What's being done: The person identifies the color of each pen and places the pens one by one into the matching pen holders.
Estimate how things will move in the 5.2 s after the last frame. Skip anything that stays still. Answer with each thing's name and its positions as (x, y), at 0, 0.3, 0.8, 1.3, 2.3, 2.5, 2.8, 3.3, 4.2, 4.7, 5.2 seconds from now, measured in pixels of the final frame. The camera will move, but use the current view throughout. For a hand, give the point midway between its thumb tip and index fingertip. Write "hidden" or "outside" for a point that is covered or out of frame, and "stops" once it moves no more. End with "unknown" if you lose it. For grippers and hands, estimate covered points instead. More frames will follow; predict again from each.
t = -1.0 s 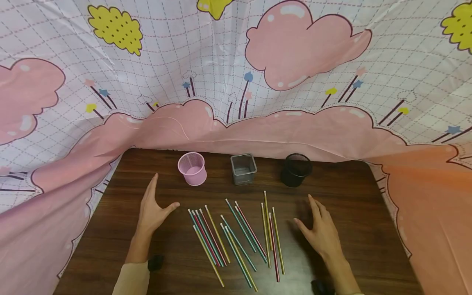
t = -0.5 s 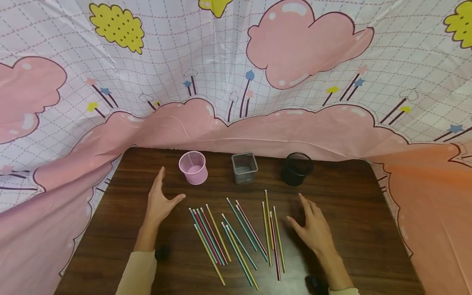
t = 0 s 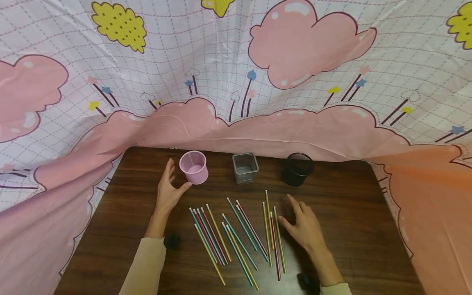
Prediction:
yellow pencil: (280, 240) (280, 240) (280, 240) (292, 231) (298, 230) (298, 223) (299, 215) (281, 204) (247, 176) (238, 168) (221, 153)
left hand: (186, 170) (190, 165) (193, 163) stops
right hand: (286, 205) (284, 206) (278, 212) (280, 213) (283, 214) (285, 207) (283, 201) (276, 184) (251, 157) (243, 150) (227, 135)

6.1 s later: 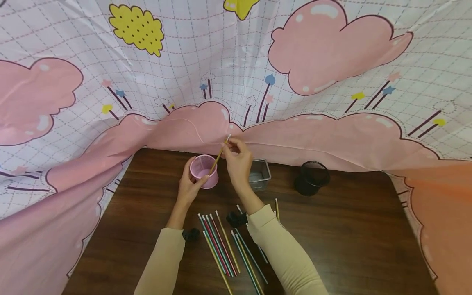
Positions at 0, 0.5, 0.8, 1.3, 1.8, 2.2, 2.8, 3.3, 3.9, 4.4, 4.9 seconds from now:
yellow pencil: (279, 225) (279, 225) (279, 225) (279, 225) (279, 225) (279, 225) (279, 225) (281, 229) (281, 228) (282, 219) (279, 210)
right hand: (228, 142) (226, 146) (236, 156) (262, 173) (274, 182) (281, 193) (282, 205) (279, 209) (276, 210) (279, 200) (276, 191)

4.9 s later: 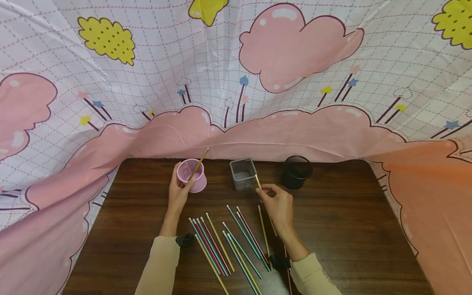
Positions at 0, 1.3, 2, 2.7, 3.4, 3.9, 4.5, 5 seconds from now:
yellow pencil: (266, 206) (225, 183) (215, 170) (211, 156) (200, 165) stops
right hand: (262, 188) (227, 163) (222, 150) (222, 142) (219, 147) (230, 155) (239, 166) (249, 175)

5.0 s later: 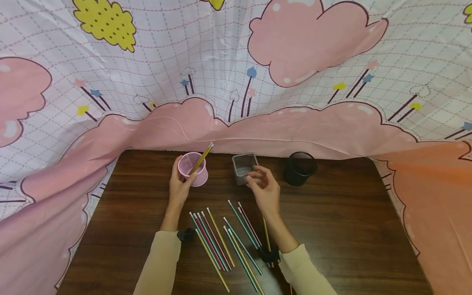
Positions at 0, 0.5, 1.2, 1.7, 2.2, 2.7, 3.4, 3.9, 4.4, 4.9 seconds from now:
yellow pencil: (268, 236) (268, 236) (268, 236) (268, 236) (264, 235) (265, 233) (254, 220) (247, 205) (232, 179) (224, 160)
right hand: (253, 172) (263, 181) (267, 195) (265, 202) (265, 205) (264, 203) (262, 191) (260, 178) (252, 158) (244, 142)

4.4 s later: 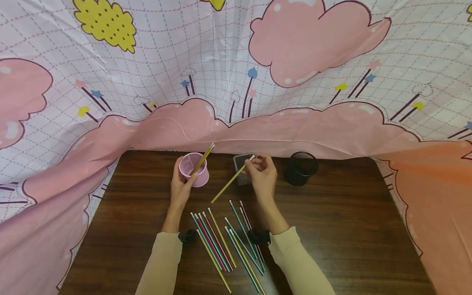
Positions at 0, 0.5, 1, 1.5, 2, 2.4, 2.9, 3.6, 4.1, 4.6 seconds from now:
yellow pencil: (233, 179) (225, 160) (216, 155) (205, 167) stops
right hand: (253, 158) (245, 143) (239, 137) (229, 144) (236, 157) (245, 173) (251, 198) (251, 214) (242, 228) (237, 227)

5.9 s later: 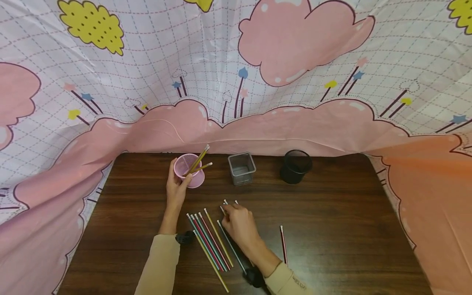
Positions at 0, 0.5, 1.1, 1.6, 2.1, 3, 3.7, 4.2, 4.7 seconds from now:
yellow pencil: (237, 238) (234, 224) (226, 202) (216, 183) (208, 170) (202, 150) (196, 160) stops
right hand: (229, 209) (227, 196) (223, 175) (219, 156) (214, 144) (214, 130) (214, 141) (221, 146) (222, 150)

